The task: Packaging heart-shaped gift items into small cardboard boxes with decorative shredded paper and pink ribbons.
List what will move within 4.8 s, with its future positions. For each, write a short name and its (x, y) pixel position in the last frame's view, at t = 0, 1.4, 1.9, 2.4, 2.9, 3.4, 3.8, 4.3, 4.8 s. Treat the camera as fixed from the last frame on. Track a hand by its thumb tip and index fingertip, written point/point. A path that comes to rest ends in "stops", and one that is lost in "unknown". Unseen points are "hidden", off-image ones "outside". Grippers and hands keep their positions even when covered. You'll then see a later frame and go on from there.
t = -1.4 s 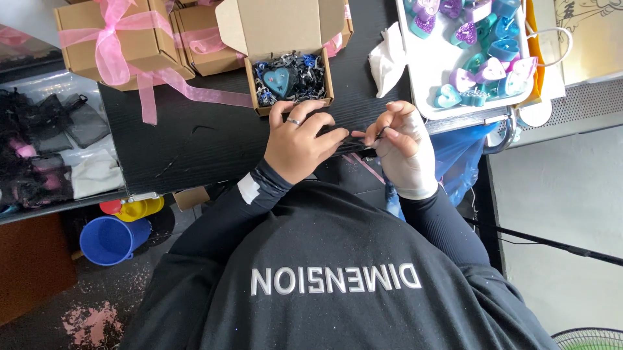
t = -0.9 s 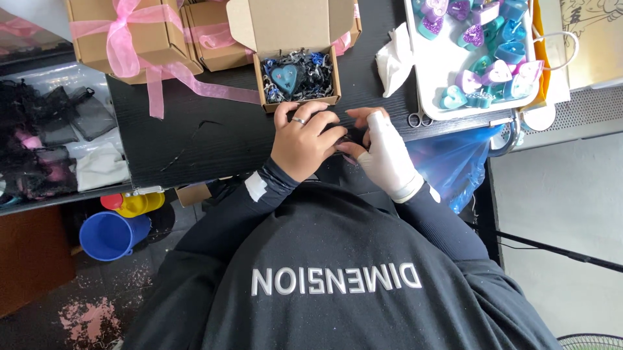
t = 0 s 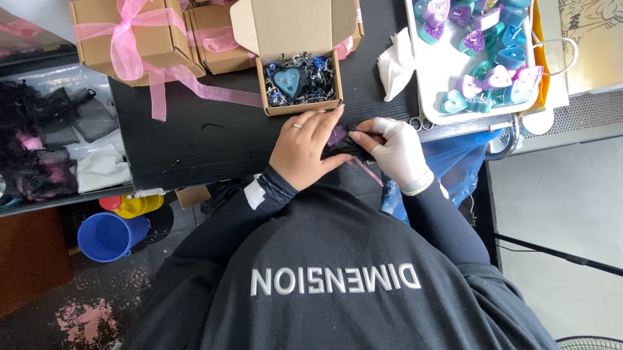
small cardboard box: (299, 73) (299, 73) (296, 57) (301, 57) stops
purple glitter heart in black mesh pouch: (337, 136) (327, 127) (315, 56) (328, 75) (327, 76) (331, 81) (329, 82) (332, 82) (324, 79)
left hand: (348, 156)/(340, 105) (342, 142)/(324, 112) (329, 72)/(306, 40) (326, 94)/(324, 61) (328, 90)/(319, 59) (332, 72)/(338, 66) (324, 79)/(334, 66) (332, 92)/(339, 65) (321, 99)/(334, 56)
right hand: (354, 137)/(359, 131) (338, 133)/(329, 123) (335, 90)/(341, 75) (325, 117)/(321, 111) (324, 118)/(321, 113) (324, 117)/(319, 115) (326, 115)/(322, 114) (329, 113)/(327, 112) (330, 111)/(328, 113)

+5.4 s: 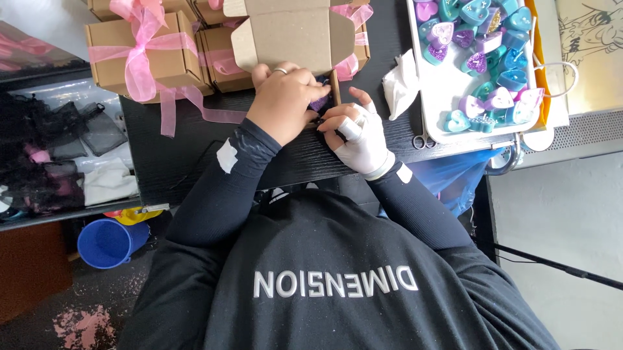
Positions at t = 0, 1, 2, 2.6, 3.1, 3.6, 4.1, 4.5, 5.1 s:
small cardboard box: (295, 78) (299, 107) (300, 106) (299, 107) (302, 112) (314, 130) (311, 141) (310, 148) (318, 160)
purple glitter heart in black mesh pouch: (319, 101) (322, 121) (310, 124) (304, 125) (312, 147) (312, 147) (312, 147) (312, 147) hidden
blue heart in black mesh pouch: hidden (290, 127) (288, 126) (284, 127) (287, 147) (287, 147) (287, 147) (287, 147) hidden
left hand: (314, 116)/(327, 89) (290, 143)/(282, 129) (294, 140)/(288, 120) (293, 142)/(284, 118) (301, 160)/(225, 92) (311, 173)/(265, 104) (301, 178)/(264, 109) (300, 172)/(271, 119) (308, 180)/(284, 141)
right hand: (327, 128)/(326, 129) (317, 162)/(309, 151) (318, 140)/(315, 111) (314, 143)/(309, 110) (342, 126)/(379, 74) (339, 175)/(354, 103) (331, 184)/(351, 130) (331, 188)/(350, 116) (355, 189)/(347, 144)

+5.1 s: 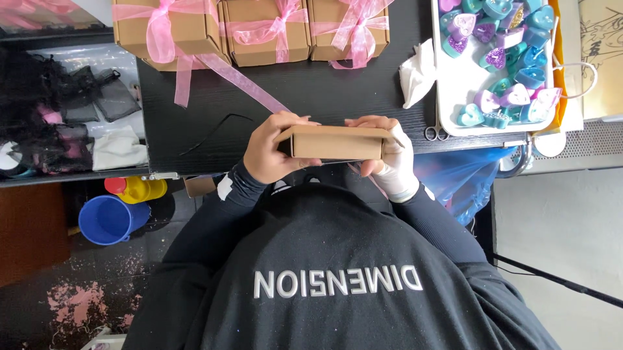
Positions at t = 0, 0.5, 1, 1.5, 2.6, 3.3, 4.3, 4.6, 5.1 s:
small cardboard box: (334, 142) (334, 130) (329, 133) (331, 140) (351, 114) stops
sheer pink ribbon: hidden hidden hidden hidden hidden hidden (437, 167) (402, 188) (351, 171)
left hand: (321, 163)/(301, 120) (318, 153)/(284, 106) (312, 152)/(286, 124) (319, 160)/(291, 153) (338, 145)/(338, 86) (341, 154)/(339, 88) (357, 167)/(359, 181) (348, 160)/(363, 183) (330, 155)/(331, 160)
right hand: (371, 173)/(363, 129) (385, 136)/(377, 95) (346, 169)/(369, 133) (379, 172)/(380, 95) (445, 177)/(451, 180) (454, 189)/(467, 183) (377, 196)/(377, 185) (344, 224)/(340, 219) (355, 210)/(353, 198)

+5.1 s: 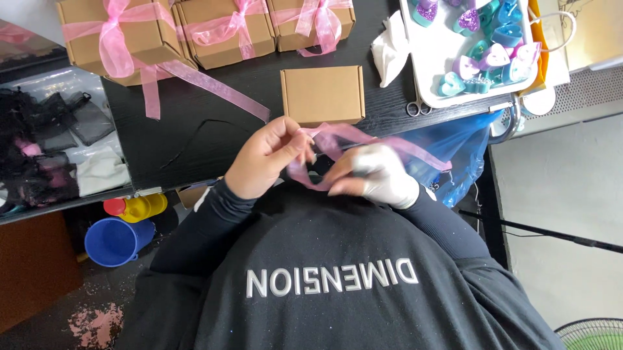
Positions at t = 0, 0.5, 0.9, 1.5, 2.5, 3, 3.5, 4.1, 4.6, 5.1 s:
small cardboard box: (323, 95) (323, 95) (323, 95) (320, 86) (316, 153) (315, 121) stops
sheer pink ribbon: (326, 156) (309, 173) (284, 179) (311, 152) (272, 200) (301, 177) (301, 176) (340, 129) (357, 133) (367, 117)
left hand: (302, 141)/(305, 146) (277, 188)/(276, 193) (213, 207)/(213, 209) (286, 167)/(299, 150) (298, 156)/(303, 118) (307, 122)/(280, 83) (307, 122)/(265, 75) (294, 137)/(299, 71) (364, 146)/(359, 72) (331, 169)/(348, 110)
right hand: (336, 195)/(332, 182) (333, 181)/(315, 138) (346, 146)/(341, 114) (335, 131)/(353, 66) (356, 112)/(307, 104) (341, 115)/(339, 73) (339, 116)/(343, 80) (320, 150)/(327, 100) (368, 103)/(352, 101) (393, 95)/(369, 83)

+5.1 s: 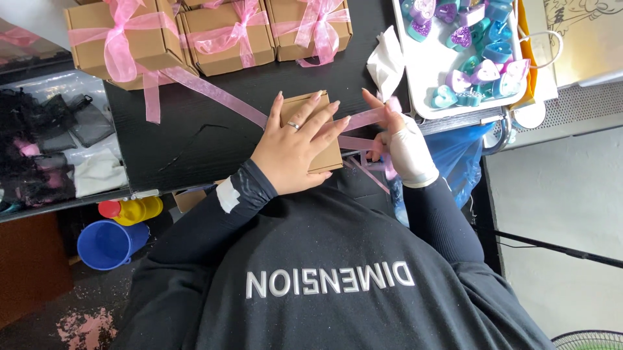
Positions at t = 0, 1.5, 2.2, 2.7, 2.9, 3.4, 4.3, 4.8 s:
small cardboard box: (311, 133) (312, 134) (302, 133) (312, 133) (321, 134) (326, 124) (339, 131) (344, 145)
sheer pink ribbon: (365, 126) (367, 122) (360, 128) (329, 159) (325, 150) (326, 134) (335, 141) (348, 154)
left hand: (329, 176)/(347, 120) (329, 179)/(344, 128) (337, 154)/(339, 119) (334, 141)/(337, 102) (322, 140)/(334, 103) (314, 132)/(315, 108) (312, 126)/(312, 119) (296, 152)/(306, 149)
right hand: (391, 106)/(368, 94) (394, 110)/(407, 104) (312, 176)/(320, 167) (332, 125)/(334, 90) (337, 117)/(329, 92) (340, 109)/(342, 102) (359, 149)/(366, 157) (376, 154)/(371, 165)

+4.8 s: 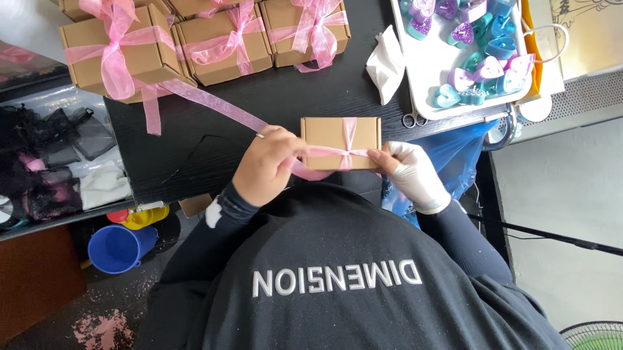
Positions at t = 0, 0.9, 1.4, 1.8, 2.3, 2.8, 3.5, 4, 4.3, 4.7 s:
small cardboard box: (341, 144) (307, 148) (296, 164) (297, 160) (305, 132) (317, 132) (317, 123) (315, 132) (313, 133) (315, 127)
sheer pink ribbon: (346, 153) (318, 159) (306, 176) (306, 171) (307, 144) (323, 139) (355, 156) (312, 133) stops
left hand: (293, 153)/(302, 150) (263, 157)/(292, 136) (235, 169)/(289, 147) (238, 157)/(293, 144) (288, 128)/(273, 120) (308, 131)/(275, 117) (342, 159)/(345, 151) (263, 91)/(263, 78) (245, 70)/(216, 47) (260, 99)/(223, 86)
right hand: (374, 152)/(370, 163) (356, 151)/(364, 161) (352, 171)/(342, 170) (350, 165)/(357, 168) (339, 150)/(361, 157) (340, 138)/(357, 150) (341, 130)/(348, 144) (340, 132)/(345, 147) (339, 133)/(342, 147) (345, 140)/(358, 151)

